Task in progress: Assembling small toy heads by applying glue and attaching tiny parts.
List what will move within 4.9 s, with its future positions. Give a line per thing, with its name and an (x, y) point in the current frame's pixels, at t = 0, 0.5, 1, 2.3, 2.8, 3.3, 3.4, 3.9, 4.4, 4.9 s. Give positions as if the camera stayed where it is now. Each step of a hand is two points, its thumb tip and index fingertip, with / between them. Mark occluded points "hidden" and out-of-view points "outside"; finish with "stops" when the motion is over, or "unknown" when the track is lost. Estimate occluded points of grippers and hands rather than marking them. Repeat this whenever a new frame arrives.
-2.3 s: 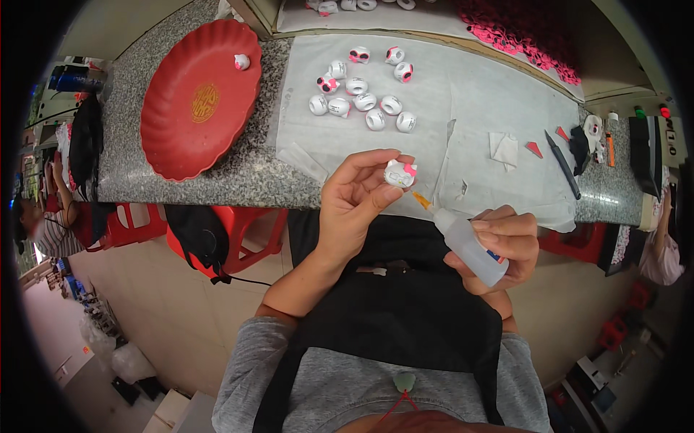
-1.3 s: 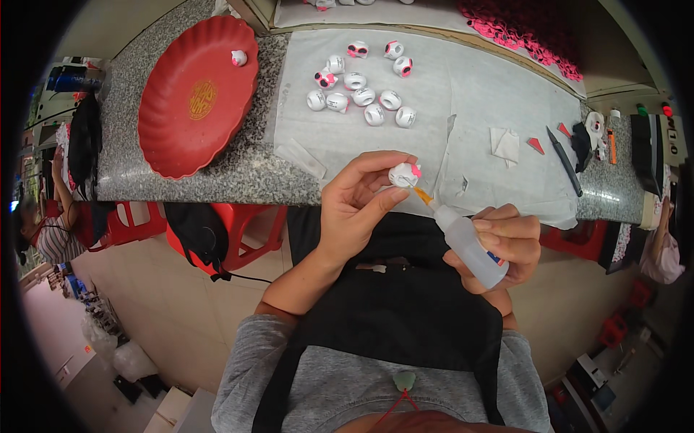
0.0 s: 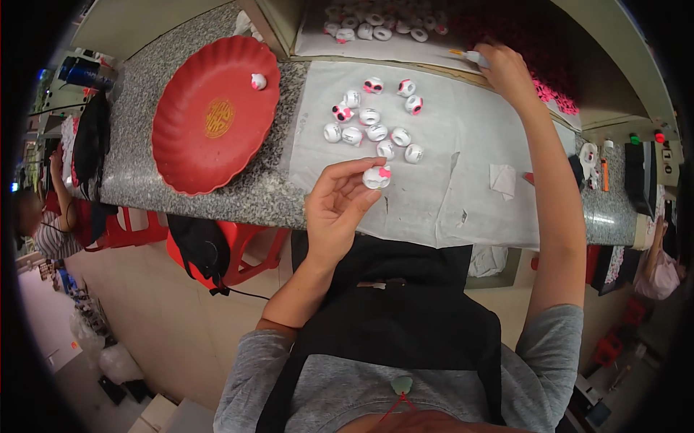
clear glue bottle with orange nozzle: (477, 58) (511, 155) (497, 200) (465, 220) (456, 222) (454, 220) stops
white toy cat head with pink bow: (377, 176) (393, 187) (408, 191) (431, 218) (423, 218) stops
tiny pink toy sunglasses: hidden hidden (453, 193) (431, 226) (426, 225) hidden hidden hidden (421, 222) hidden
left hand: (376, 194)/(365, 163) (391, 204)/(384, 175) (407, 207)/(399, 179) (423, 231)/(425, 207) (419, 223)/(417, 207) (415, 223)/(416, 209) stops
right hand: (485, 66)/(478, 51) (483, 149)/(485, 143) (467, 194)/(474, 191) (431, 231)/(432, 204) (423, 230)/(425, 208) (421, 228)/(424, 207) stops

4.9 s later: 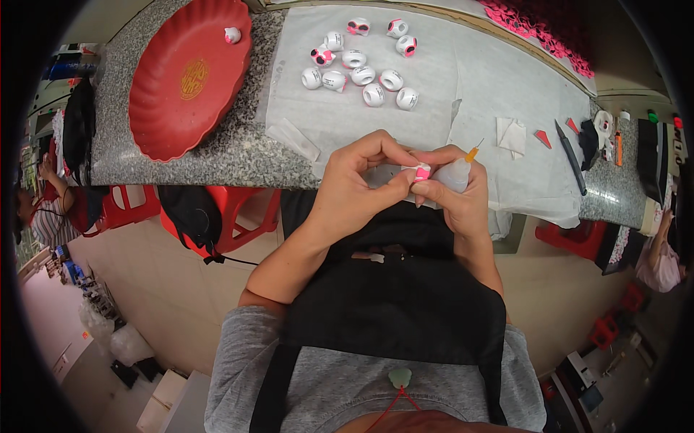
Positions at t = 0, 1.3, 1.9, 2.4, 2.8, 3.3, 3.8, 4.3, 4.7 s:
clear glue bottle with orange nozzle: (453, 174) (438, 207) (510, 166) (491, 172) (467, 183) (537, 119) (513, 92) stops
white toy cat head with pink bow: (418, 172) (414, 160) (401, 145) (414, 155) (422, 163) (422, 152) (433, 148) (456, 156) (446, 157)
tiny pink toy sunglasses: hidden (423, 164) (468, 141) (457, 120) stops
left hand: (413, 174)/(409, 165) (409, 167)/(413, 145) (407, 164)/(402, 137) (408, 167)/(407, 140) (411, 170)/(418, 148) (424, 167)/(418, 141) (434, 156)/(429, 133) (435, 165)/(437, 130) (437, 166)/(446, 143)
right hand: (417, 183)/(417, 158) (439, 178)/(439, 161) (469, 150)/(469, 143) (457, 163)/(463, 142) (422, 190)/(437, 145) (515, 123)/(528, 108) (513, 143)/(552, 113) (451, 169)/(475, 141) (575, 154)/(583, 141)

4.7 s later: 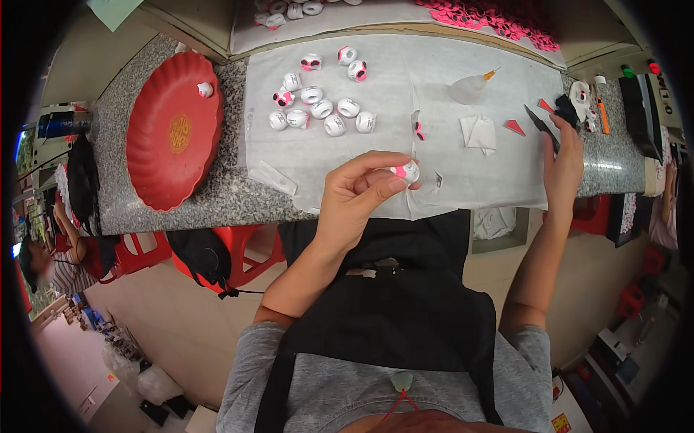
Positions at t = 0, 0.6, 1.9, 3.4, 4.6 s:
white toy cat head with pink bow: (406, 171) (401, 167) (390, 176) (386, 181) (508, 186)
black craft knife: (542, 127) (565, 238) (436, 253) (445, 257) (532, 122)
left hand: (399, 181)/(404, 157) (392, 174)/(398, 148) (382, 191)/(386, 163) (379, 192)/(382, 165) (480, 209)/(477, 137)
right hand: (551, 133)/(555, 118) (555, 221)/(556, 190) (409, 217)/(409, 212) (404, 213)/(405, 211) (516, 196)/(517, 171)

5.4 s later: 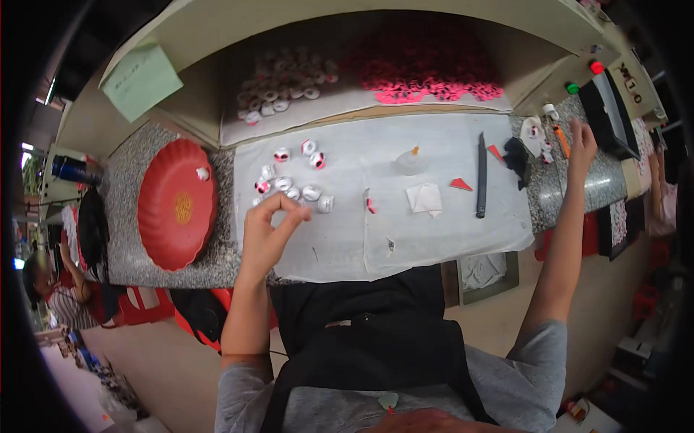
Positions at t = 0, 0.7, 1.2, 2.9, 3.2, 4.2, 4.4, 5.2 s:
clear glue bottle with orange nozzle: (409, 162) (411, 163) (429, 232) (389, 295) (387, 295) (423, 238) (410, 214) (395, 87)
white toy cat head with pink bow: hidden (306, 96) (334, 231) (341, 250) (342, 249) (307, 228) (295, 229) (302, 232)
left hand: (303, 208)/(301, 213) (308, 108)/(310, 95) (335, 243)/(328, 216) (345, 265)/(335, 233) (345, 265)/(336, 234) (313, 244)/(302, 217) (301, 241)/(288, 216) (308, 245)/(294, 220)
right hand: (572, 122)/(571, 124) (406, 175)/(414, 149) (422, 246)/(436, 222) (366, 320)/(397, 293) (367, 315)/(394, 290) (404, 246)/(426, 224) (398, 215)/(407, 198) (385, 95)/(395, 87)

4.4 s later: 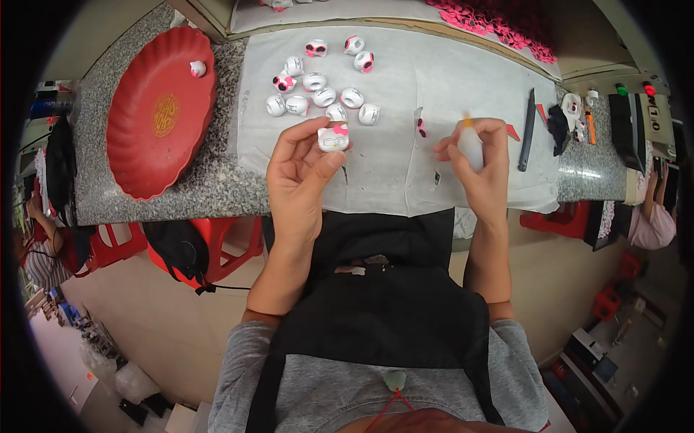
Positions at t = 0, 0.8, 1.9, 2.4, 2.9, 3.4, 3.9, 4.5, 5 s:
clear glue bottle with orange nozzle: (470, 147) (462, 13) (448, 167) (433, 186) (441, 186) (440, 185) (441, 199) (441, 137) (483, 122)
white toy cat head with pink bow: (333, 137) (339, 142) (379, 159) (389, 187) (398, 185) (397, 176) (402, 201) (310, 156) (307, 162)
tiny pink toy sunglasses: (421, 128) (421, 128) (421, 128) (421, 128) (421, 128) (421, 128) (421, 128) (420, 124) (446, 120)
tiny pink toy sunglasses: hidden hidden (384, 169) (388, 197) (403, 194) (396, 188) (403, 210) hidden hidden
left hand: (340, 154)/(324, 119) (347, 161)/(331, 126) (383, 180)/(378, 148) (379, 201)/(381, 174) (388, 200)/(390, 172) (389, 194)/(389, 164) (396, 213)/(398, 191) (324, 157)/(322, 128) (354, 157)/(350, 132)
right hand: (455, 145)/(471, 128) (451, 17)/(461, 14) (401, 173)/(408, 163) (393, 203)/(392, 167) (400, 197)/(401, 166) (401, 194)/(400, 164) (402, 211)/(401, 185) (431, 134)/(442, 127) (453, 125)/(457, 127)

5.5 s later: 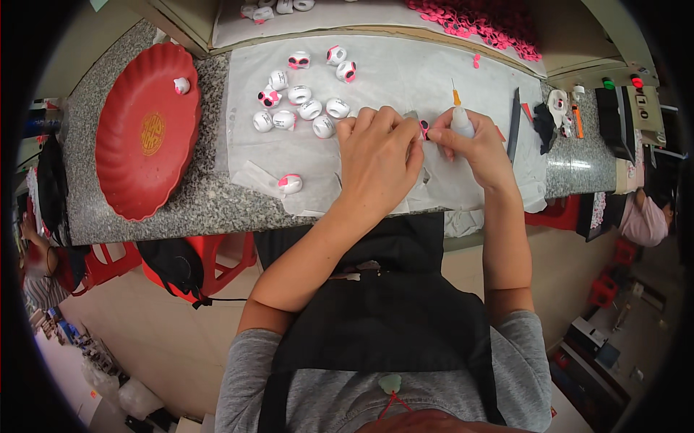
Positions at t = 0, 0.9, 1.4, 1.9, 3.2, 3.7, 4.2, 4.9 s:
clear glue bottle with orange nozzle: (462, 123) (470, 121) (476, 131) (482, 149) (494, 178) (492, 188) (482, 218) (465, 229)
tiny pink toy sunglasses: (424, 130) (437, 124) (451, 132) (451, 146) (466, 192) (463, 184) (459, 189) (449, 192)
left hand: (413, 143)/(412, 139) (423, 126)/(421, 118) (430, 126)/(430, 121) (438, 145)/(437, 142) (460, 182)/(467, 182) (448, 189)/(448, 176) (439, 191)/(443, 182) (438, 200)/(431, 189)
right hand: (434, 134)/(438, 134) (444, 125)/(448, 129) (458, 132)/(459, 138) (451, 156)/(455, 153) (470, 193)/(466, 182) (454, 190)/(462, 183) (450, 185)/(467, 184) (445, 190)/(460, 189)

